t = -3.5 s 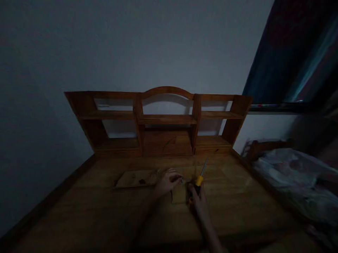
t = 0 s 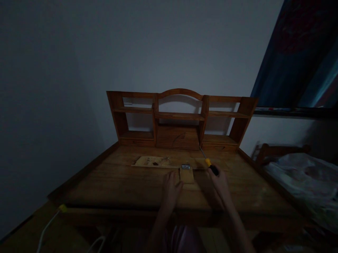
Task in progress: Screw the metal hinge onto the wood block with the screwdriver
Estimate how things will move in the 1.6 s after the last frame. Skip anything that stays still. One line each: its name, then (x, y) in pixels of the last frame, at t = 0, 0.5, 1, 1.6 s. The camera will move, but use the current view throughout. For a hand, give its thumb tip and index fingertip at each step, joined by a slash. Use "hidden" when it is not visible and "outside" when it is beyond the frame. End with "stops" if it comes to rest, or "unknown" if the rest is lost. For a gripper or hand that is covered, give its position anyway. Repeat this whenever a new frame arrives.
yellow and black screwdriver: (209, 163) (219, 164) (202, 159) (200, 159)
right hand: (208, 168)/(210, 164) (217, 159)/(227, 156) (203, 158)/(211, 152) (201, 158)/(208, 152)

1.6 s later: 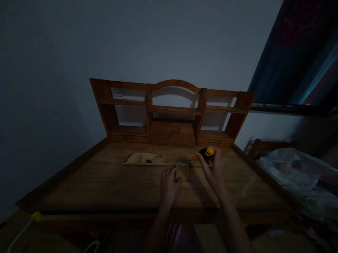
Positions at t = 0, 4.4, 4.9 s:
yellow and black screwdriver: (199, 157) (196, 147) (196, 148)
right hand: (199, 156)/(207, 149) (197, 141)/(196, 135) (196, 142)/(195, 136)

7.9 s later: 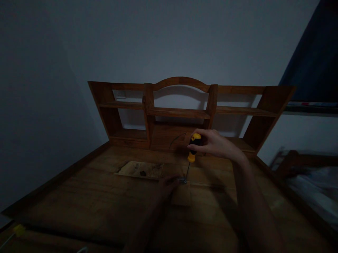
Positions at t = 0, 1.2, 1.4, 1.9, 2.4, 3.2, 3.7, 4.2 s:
yellow and black screwdriver: (192, 155) (189, 159) (188, 160) (185, 161) (186, 159) stops
right hand: (191, 147)/(195, 143) (186, 151)/(190, 147) (185, 152)/(188, 147) (179, 152)/(184, 147) (184, 150)/(184, 143) (185, 149)/(187, 145) (186, 146)/(188, 144) (185, 146)/(186, 143)

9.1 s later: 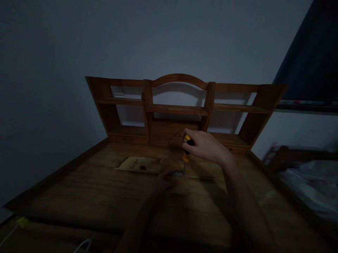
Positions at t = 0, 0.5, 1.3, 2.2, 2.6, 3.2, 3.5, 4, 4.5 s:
right hand: (182, 143)/(184, 140) (183, 140)/(185, 139) (182, 143)/(188, 139) (184, 143)/(186, 138) (183, 142)/(184, 139) (182, 142)/(185, 139) (181, 142)/(184, 137) (181, 144)/(183, 140) (182, 142)/(179, 135)

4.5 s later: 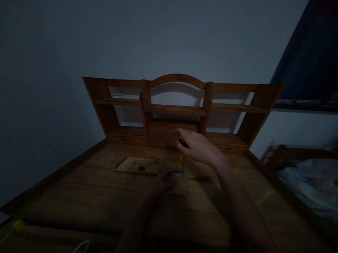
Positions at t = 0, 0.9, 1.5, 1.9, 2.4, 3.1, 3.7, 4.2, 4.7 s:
right hand: (180, 142)/(177, 135) (178, 143)/(180, 136) stops

